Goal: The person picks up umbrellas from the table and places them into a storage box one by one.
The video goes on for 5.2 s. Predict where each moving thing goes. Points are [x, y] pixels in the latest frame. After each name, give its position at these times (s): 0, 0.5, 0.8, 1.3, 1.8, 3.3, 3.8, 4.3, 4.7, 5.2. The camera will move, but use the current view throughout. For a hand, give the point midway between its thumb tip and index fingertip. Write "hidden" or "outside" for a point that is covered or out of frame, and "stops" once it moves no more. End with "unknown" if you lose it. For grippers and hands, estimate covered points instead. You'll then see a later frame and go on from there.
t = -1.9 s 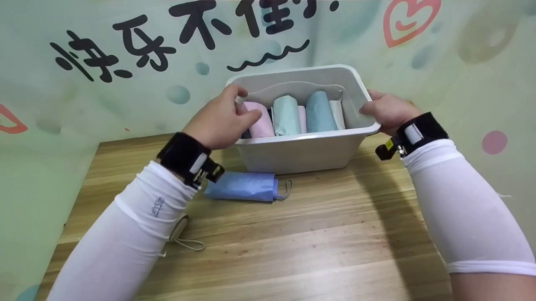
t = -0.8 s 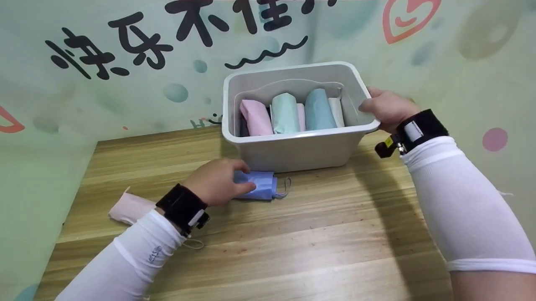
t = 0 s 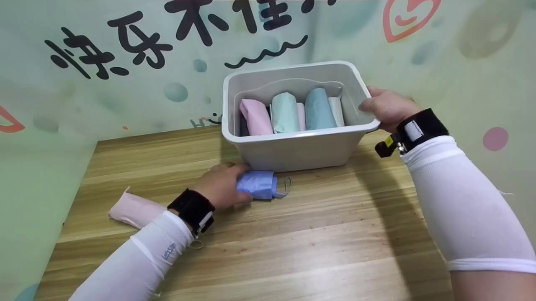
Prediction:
blue folded umbrella: [241, 185] [242, 186] [243, 187] [244, 190] [246, 193] [265, 181] [269, 152] [266, 106] [260, 84] [258, 85]
left hand: [249, 177] [251, 180] [252, 180] [253, 183] [255, 186] [273, 174] [281, 141] [269, 84] [260, 59] [253, 57]

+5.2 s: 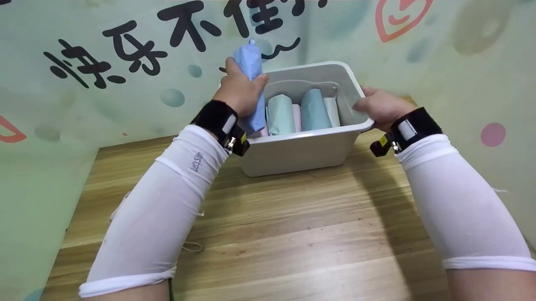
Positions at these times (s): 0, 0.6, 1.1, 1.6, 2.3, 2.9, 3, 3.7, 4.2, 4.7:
blue folded umbrella: [251, 89] [254, 101] [264, 116] [265, 115] [263, 115] [259, 117] stops
pale pink folded umbrella with beige strap: [142, 220] [142, 220] [142, 220] [142, 220] [142, 220] [142, 220] [142, 220] [142, 220] [152, 220] [159, 215]
left hand: [245, 61] [247, 72] [268, 98] [262, 120] [264, 115] [219, 100] [205, 108] [154, 195] [156, 216] [167, 207]

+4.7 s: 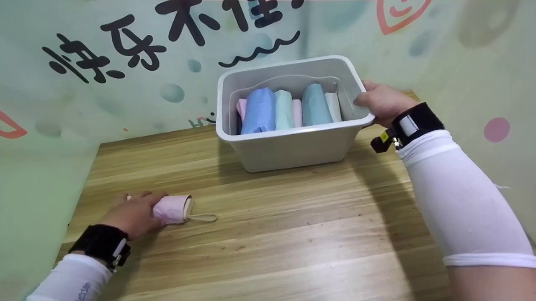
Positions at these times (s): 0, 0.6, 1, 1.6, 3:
pale pink folded umbrella with beige strap: [157, 209] [164, 208] [185, 197] [203, 163] hidden
left hand: [168, 202] [178, 201] [198, 189] [216, 148] unknown

